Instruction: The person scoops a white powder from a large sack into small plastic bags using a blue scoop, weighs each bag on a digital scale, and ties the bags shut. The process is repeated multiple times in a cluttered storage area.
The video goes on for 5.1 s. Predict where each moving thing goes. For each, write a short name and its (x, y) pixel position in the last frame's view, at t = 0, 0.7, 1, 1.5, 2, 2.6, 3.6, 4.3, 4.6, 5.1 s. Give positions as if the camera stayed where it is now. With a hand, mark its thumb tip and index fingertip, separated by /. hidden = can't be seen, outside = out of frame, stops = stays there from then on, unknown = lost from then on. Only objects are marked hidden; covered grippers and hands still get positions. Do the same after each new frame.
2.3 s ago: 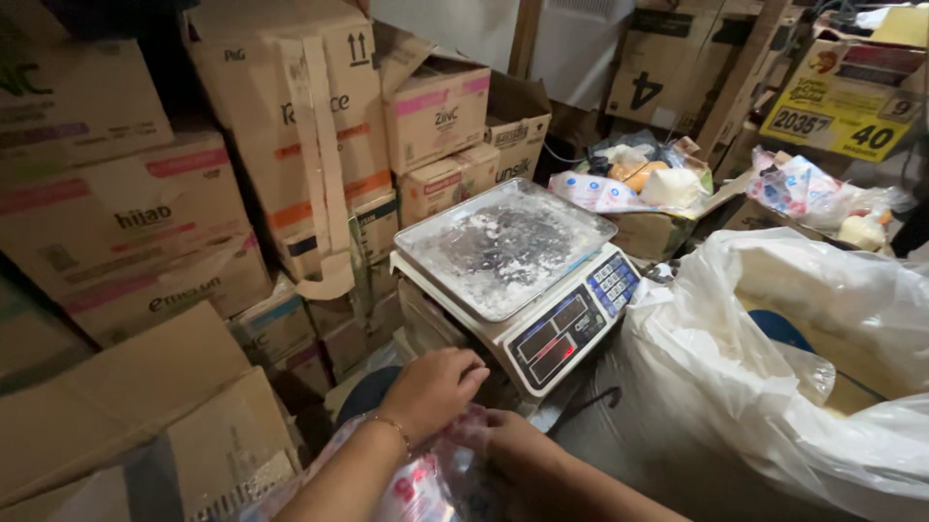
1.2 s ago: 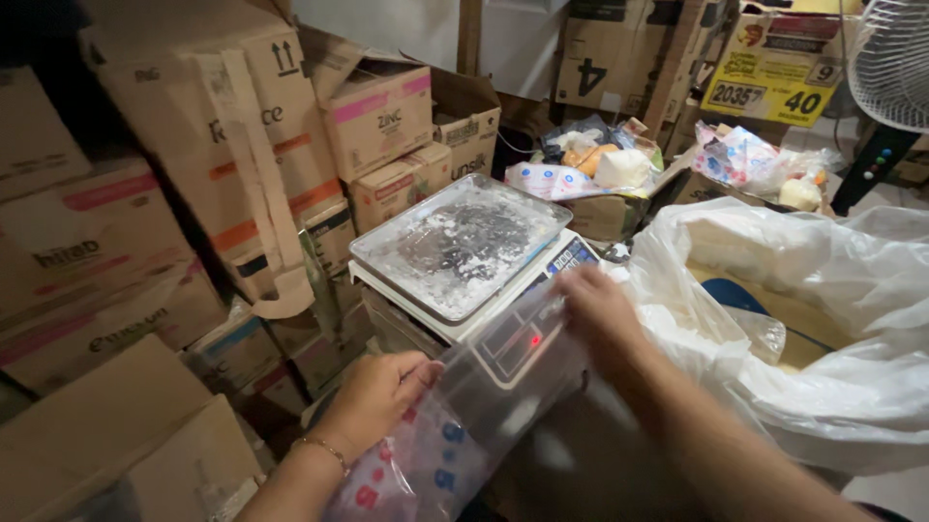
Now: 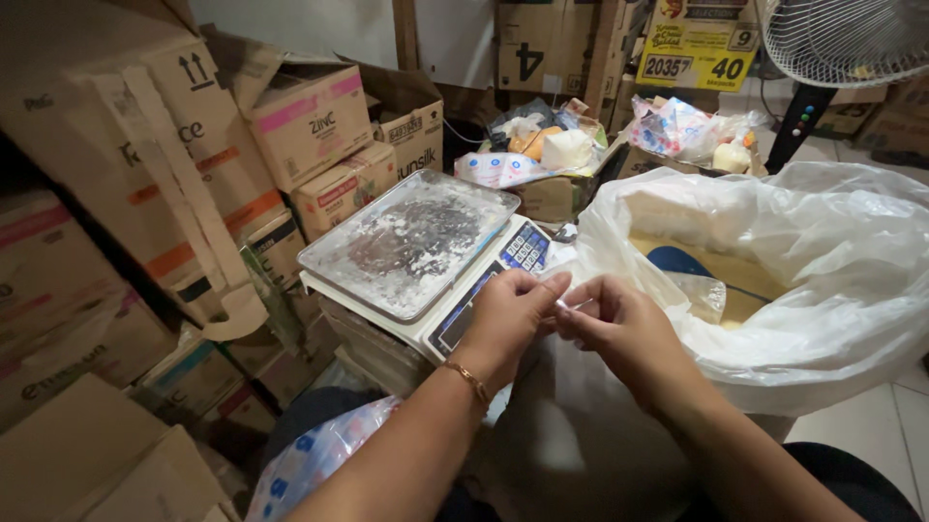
small clear plastic bag: (549, 362) (548, 365) (551, 369) (574, 377) (571, 370) (546, 395) (574, 417) (583, 391) (588, 391) (580, 374)
clear plastic scooping container: (698, 297) (698, 297) (698, 297) (698, 297) (698, 297) (698, 295) (651, 274) (738, 280) (713, 306) (656, 284)
left hand: (562, 277)/(553, 292) (556, 291)/(550, 294) (566, 302)/(564, 305) (560, 285)/(559, 310) (534, 306)/(523, 298) (524, 332)/(541, 323) (556, 378)/(571, 366) (539, 355)/(562, 339) (536, 363)/(560, 346) (535, 336)/(557, 324)
right hand: (566, 312)/(571, 310) (555, 327)/(573, 322) (576, 319)/(574, 320) (584, 311)/(577, 308) (604, 333)/(578, 342) (689, 269)/(687, 278) (629, 276)/(656, 256) (703, 253)/(708, 255) (692, 272)/(698, 268) (662, 265)/(646, 279)

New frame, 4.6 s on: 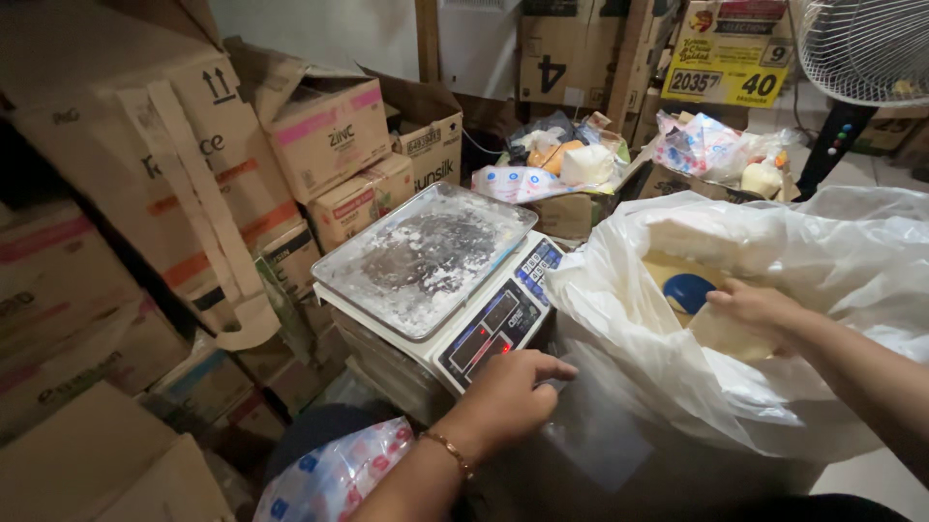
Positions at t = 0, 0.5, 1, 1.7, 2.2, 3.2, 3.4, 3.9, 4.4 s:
small clear plastic bag: (598, 423) (590, 406) (587, 383) (542, 199) (687, 229) (717, 256) (726, 270) (708, 283) (687, 275)
clear plastic scooping container: (730, 331) (670, 304) (668, 295) (693, 291) (800, 255) (916, 212) outside (886, 241) (832, 211)
left hand: (544, 393)/(570, 374) (543, 363)/(567, 352) (545, 341)/(572, 327) (533, 121)/(566, 91) (693, 171)/(712, 159) (726, 211)/(747, 215) (750, 212)/(779, 221) (766, 230)/(792, 227) (738, 215)/(747, 219)
right hand: (708, 294)/(715, 290) (677, 287)/(660, 299) (639, 317)/(658, 292) (688, 310)/(690, 296) (801, 276)/(800, 254) outside/(904, 212) outside (888, 263)/(924, 227) (825, 223)/(860, 160)

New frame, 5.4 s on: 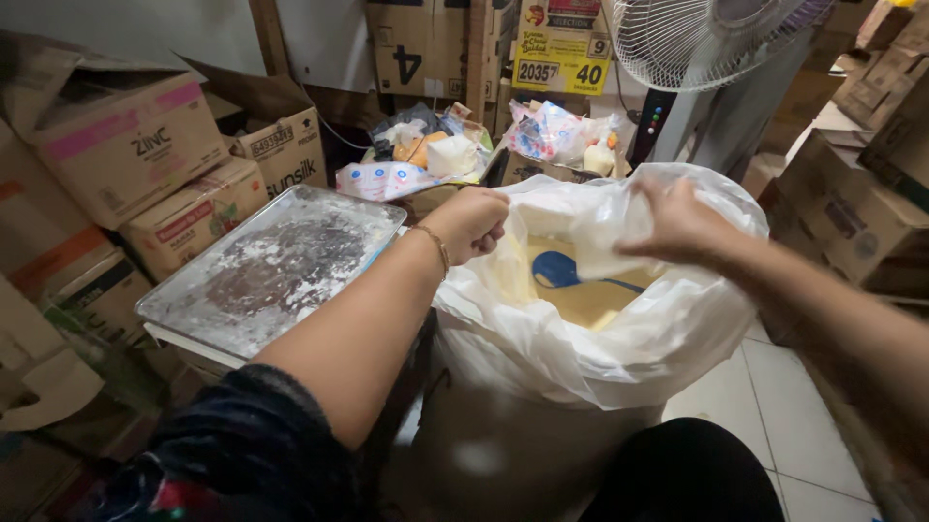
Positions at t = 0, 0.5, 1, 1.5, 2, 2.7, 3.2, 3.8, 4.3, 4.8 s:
small clear plastic bag: (508, 264) (509, 282) (528, 266) (534, 262) (544, 262) (549, 252) (537, 249) (555, 263) (542, 305) (552, 277)
clear plastic scooping container: (613, 232) (600, 294) (600, 294) (600, 294) (600, 294) (600, 294) (596, 290) (602, 292) (589, 291) (550, 292)
left hand: (504, 217)/(508, 210) (526, 223)/(541, 206) (528, 210)/(537, 211) (551, 209)/(551, 207) (548, 218)/(559, 209) (534, 218)/(545, 195) (516, 222)/(532, 218) (515, 253)/(540, 236) (499, 276)/(545, 272) (508, 269)/(549, 243)
right hand: (616, 255)/(632, 184) (528, 274)/(511, 261) (575, 249)/(573, 244) (592, 216)/(563, 211) (578, 216)/(582, 221) (591, 218)/(599, 211) (611, 286)/(612, 261) (579, 301)/(597, 246) (577, 272)/(603, 246) (552, 245)/(525, 247)

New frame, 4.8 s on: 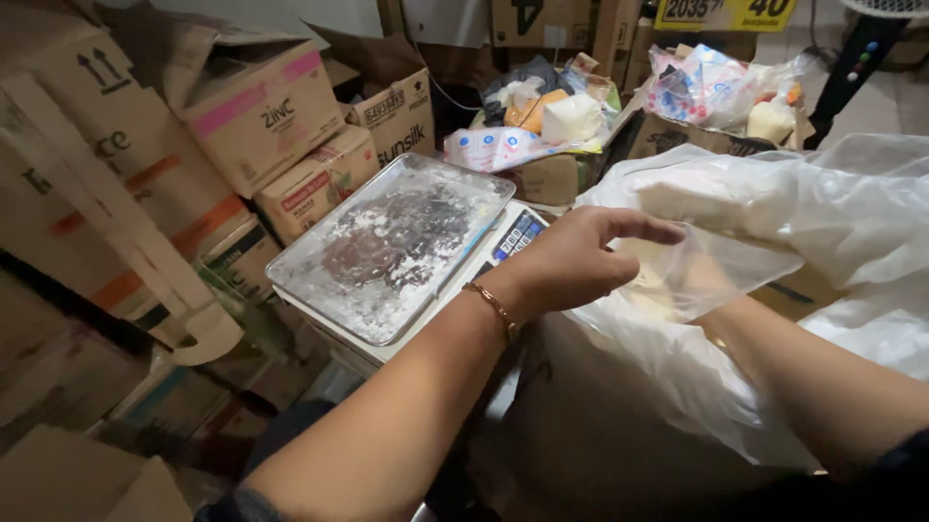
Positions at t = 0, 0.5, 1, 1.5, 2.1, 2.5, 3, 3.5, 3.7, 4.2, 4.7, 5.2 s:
small clear plastic bag: (682, 283) (673, 255) (668, 257) (682, 252) (669, 253) (652, 249) (639, 254) (633, 253) (649, 261) (650, 254) stops
clear plastic scooping container: (668, 290) (662, 275) (742, 250) (898, 163) (788, 159) (875, 135) (718, 307) (707, 316) (721, 294) (764, 224) (815, 158) (804, 119)
left hand: (624, 267)/(683, 238) (623, 221)/(664, 177) (653, 201)/(687, 177) (697, 183)/(728, 172) (693, 173)/(705, 174) (628, 184)/(655, 161) (606, 206)/(631, 171) (605, 206)/(649, 160) (627, 226)/(664, 186) (650, 188)/(689, 163) (672, 184)/(710, 171) (657, 182)/(695, 161)
right hand: (667, 226)/(631, 225) (651, 242)/(634, 231) (770, 275)/(740, 253) outside/(922, 159) (796, 185)/(838, 82) (878, 155)/outside (711, 303)/(723, 294) (657, 283)/(646, 257) (643, 252)/(623, 255) (817, 255)/(781, 238) (868, 177)/(873, 109) (852, 135)/(895, 16)

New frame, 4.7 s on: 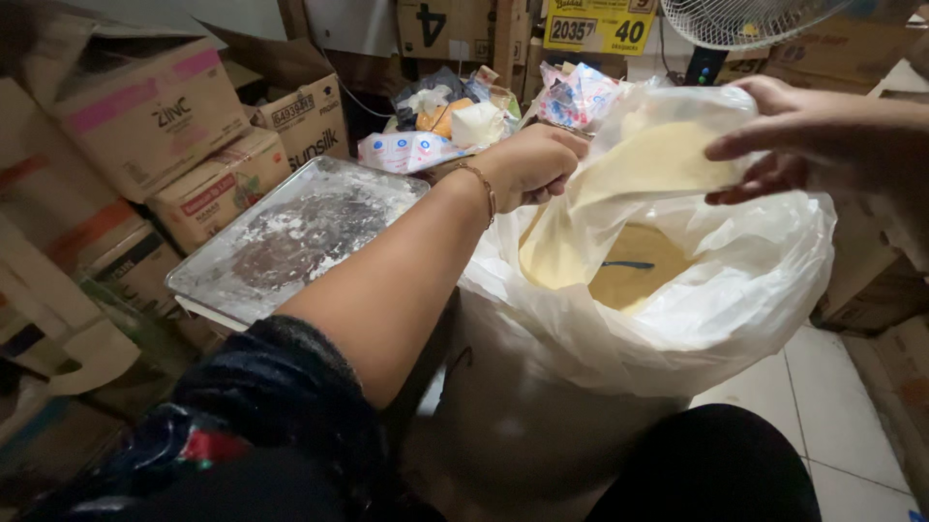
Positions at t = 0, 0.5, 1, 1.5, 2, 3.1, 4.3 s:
clear plastic scooping container: (671, 145) (659, 112) (627, 265) (602, 275) (648, 219) (722, 93) (615, 280)
left hand: (566, 171)/(596, 160) (554, 170)/(585, 152) (532, 178)/(564, 155) (522, 192)/(559, 157) (544, 176)/(577, 154) (558, 170)/(578, 152) (570, 161)/(576, 158)
right hand: (709, 160)/(713, 107) (694, 126)/(718, 33) (631, 272)/(651, 224) (566, 271)/(588, 246) (686, 234)/(680, 227) (740, 118)/(779, 51) (623, 197)/(628, 199)

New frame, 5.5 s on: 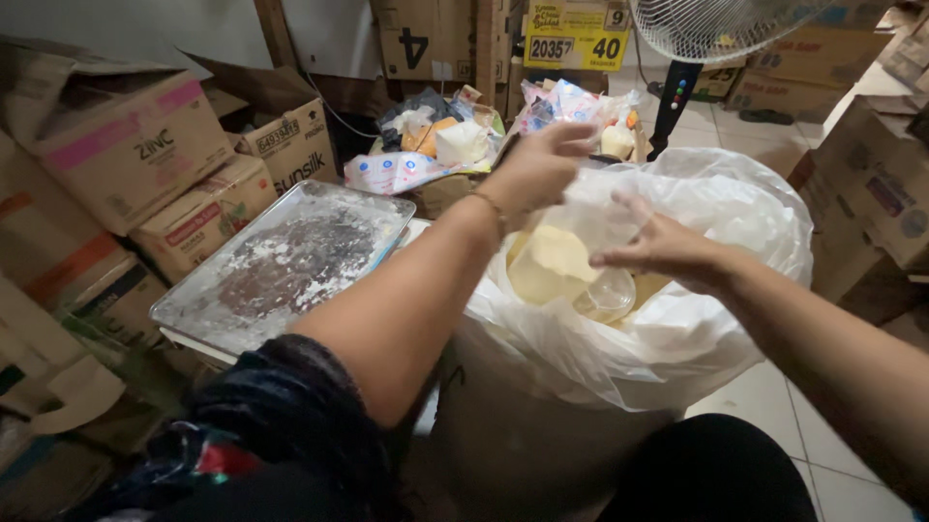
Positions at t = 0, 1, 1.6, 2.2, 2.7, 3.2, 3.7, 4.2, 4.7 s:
small clear plastic bag: (555, 254) (585, 178) (593, 185) (469, 161) (276, 260) (277, 261) (290, 260) stops
left hand: (567, 172)/(592, 129) (533, 234)/(568, 243) (520, 189)/(578, 196) (370, 152)/(444, 148) (218, 229)/(181, 243) (279, 282)/(217, 228) (272, 305)/(218, 244) stops
right hand: (595, 260)/(614, 197) (636, 32)/(631, 50) (619, 31)/(626, 50) outside/(539, 18) (326, 184)/(320, 181) (327, 211)/(322, 208) (367, 213)/(374, 208) (407, 210)/(406, 207) (391, 180)/(378, 197)

